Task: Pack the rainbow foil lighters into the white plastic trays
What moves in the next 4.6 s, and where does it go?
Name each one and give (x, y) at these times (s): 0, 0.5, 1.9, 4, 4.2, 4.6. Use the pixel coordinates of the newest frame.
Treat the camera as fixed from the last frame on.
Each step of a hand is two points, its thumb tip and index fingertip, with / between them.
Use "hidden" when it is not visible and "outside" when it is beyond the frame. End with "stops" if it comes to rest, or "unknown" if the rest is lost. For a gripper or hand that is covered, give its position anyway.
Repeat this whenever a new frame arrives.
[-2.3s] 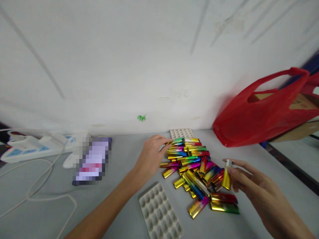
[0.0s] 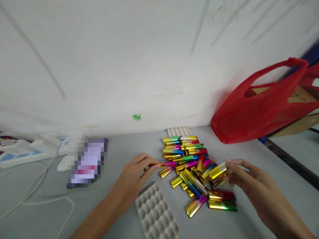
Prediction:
silver and gold lighter: (219, 171) (211, 168) (209, 168) hidden hidden hidden
red and gold lighter: (167, 165) (189, 157) hidden hidden hidden hidden
pink and gold lighter: (167, 171) hidden (161, 171) (195, 161) (190, 163) (189, 165)
green and gold lighter: (223, 206) (223, 206) (222, 205) (233, 195) (212, 171) (193, 159)
red and gold lighter: (222, 196) (222, 196) (222, 196) (234, 203) (222, 181) hidden
left hand: (157, 164)/(161, 168) (182, 158)/(188, 161) (156, 174)/(160, 166) (183, 165)/(188, 165) (188, 165)/(189, 163) (185, 167)/(187, 164)
right hand: (226, 162)/(223, 168) (218, 159)/(218, 169) (223, 207)/(216, 193) (243, 210)/(230, 188) (221, 175)/(211, 162) (206, 158)/(200, 150)

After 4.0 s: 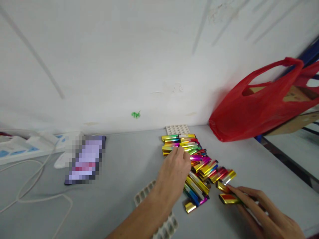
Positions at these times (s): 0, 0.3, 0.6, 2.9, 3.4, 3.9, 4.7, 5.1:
white plastic tray: (156, 210) (156, 210) (156, 210) (145, 197) (142, 198) (140, 200) stops
pink and gold lighter: (193, 159) (188, 160) (188, 163) (180, 169) (180, 169) (180, 169) (180, 169) hidden
green and gold lighter: (229, 191) (209, 168) (191, 156) (171, 165) stops
red and gold lighter: (231, 199) (219, 177) hidden (192, 159) (192, 159) (192, 159) (192, 159) hidden
blue and gold lighter: (191, 193) (191, 193) (191, 193) (186, 195) (182, 194) (186, 195) (173, 190) (170, 145)
left hand: (181, 162)/(186, 163) (186, 162)/(187, 161) (183, 165)/(185, 161) (148, 178)/(147, 175) (149, 178)/(151, 172) (148, 178)/(152, 173) (145, 169)/(146, 170) (144, 167)/(142, 169)
right hand: (239, 205)/(227, 185) (218, 171)/(209, 159) (204, 155)/(198, 148) (191, 210)/(185, 201) (175, 187)/(167, 180) (186, 195)/(183, 187) (174, 192)/(168, 188) (166, 140)/(165, 147)

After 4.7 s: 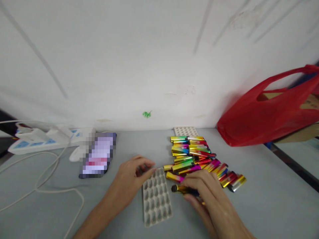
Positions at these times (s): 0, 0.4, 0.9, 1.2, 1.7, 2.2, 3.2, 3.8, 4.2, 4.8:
white plastic tray: (156, 197) (157, 198) (159, 200) (156, 201) (156, 199) (158, 201) (157, 200) (159, 200) (158, 200) (159, 203)
blue and gold lighter: (185, 190) (184, 146) (184, 159) (179, 160) (178, 159) (183, 158) (186, 158) (188, 159) (188, 158) (185, 160)
left hand: (156, 168)/(156, 168) (155, 166)/(152, 168) (160, 180)/(150, 177) (161, 179)/(159, 175) (161, 177)/(162, 174) (161, 180)/(162, 177) (157, 189)/(151, 171) (153, 190)/(151, 177) (157, 184)/(152, 169) (154, 198)/(151, 171)
right hand: (187, 192)/(181, 187) (182, 139)/(180, 147) (184, 143)/(178, 154) (180, 145)/(170, 155) (181, 144)/(173, 159) (184, 143)/(179, 163) (190, 141)/(191, 168) (190, 140)/(194, 169) (192, 140)/(193, 169) (183, 147)/(190, 170)

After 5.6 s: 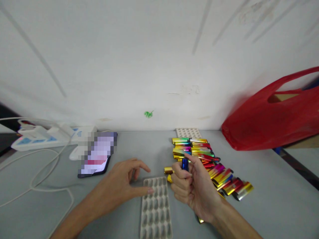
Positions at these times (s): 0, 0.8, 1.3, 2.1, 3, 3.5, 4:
red and gold lighter: hidden hidden hidden hidden (201, 162) (202, 163) (199, 156)
blue and gold lighter: (184, 167) (174, 167) (154, 178) (148, 179) stops
left hand: (155, 191)/(150, 175) (158, 204)/(152, 183) (158, 201)/(152, 183) (157, 192)/(153, 180) (156, 189)/(151, 184) (156, 189)/(151, 184) (156, 191)/(153, 181)
right hand: (183, 154)/(190, 178) (174, 164)/(164, 166) (155, 184)/(153, 180) (188, 160)/(184, 155) (204, 164)/(196, 158) (195, 158)/(197, 159) (193, 147)/(194, 155)

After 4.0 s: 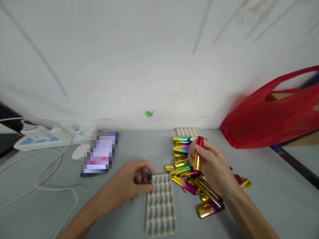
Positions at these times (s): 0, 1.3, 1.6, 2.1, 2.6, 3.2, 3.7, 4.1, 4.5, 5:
red and gold lighter: (198, 154) (189, 165) (189, 165) (183, 165) (162, 172) (154, 176) stops
blue and gold lighter: (182, 151) (182, 151) (182, 151) (182, 151) (182, 151) (182, 151) (183, 151) (184, 152) (182, 152) (189, 169)
left hand: (157, 188)/(154, 179) (156, 188)/(153, 181) (156, 188)/(154, 181) (158, 188)/(151, 181) (158, 189)/(156, 176) (159, 187)/(152, 189) (159, 186)/(154, 185) stops
right hand: (193, 145)/(194, 152) (186, 153)/(195, 174) (186, 153)/(195, 174) (184, 152)/(173, 163) (165, 170)/(161, 167) (158, 188)/(153, 168) (185, 154)/(183, 146) (184, 153)/(185, 149) (179, 155)/(179, 150) (185, 153)/(179, 160)

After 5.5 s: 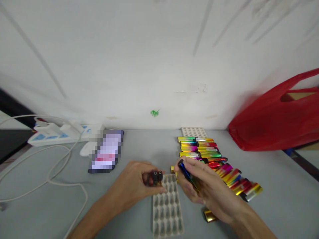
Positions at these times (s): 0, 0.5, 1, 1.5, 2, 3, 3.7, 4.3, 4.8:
blue and gold lighter: (188, 176) (191, 170) (188, 167) (192, 171) (189, 171) (185, 173) (172, 176) (168, 177) (168, 177)
left hand: (165, 191)/(160, 186) (165, 186)/(160, 186) (165, 186)/(158, 188) (165, 186)/(161, 186) (165, 186)/(160, 187) (166, 194)/(166, 182) (167, 195)/(165, 184) (163, 191)/(165, 183) (161, 187)/(162, 184)
right hand: (183, 161)/(175, 173) (191, 153)/(197, 180) (192, 153)/(189, 177) (188, 160)/(196, 183) (191, 156)/(195, 182) (187, 158)/(177, 176) (169, 176)/(168, 177) (192, 176)/(182, 173) (181, 175)/(179, 174)

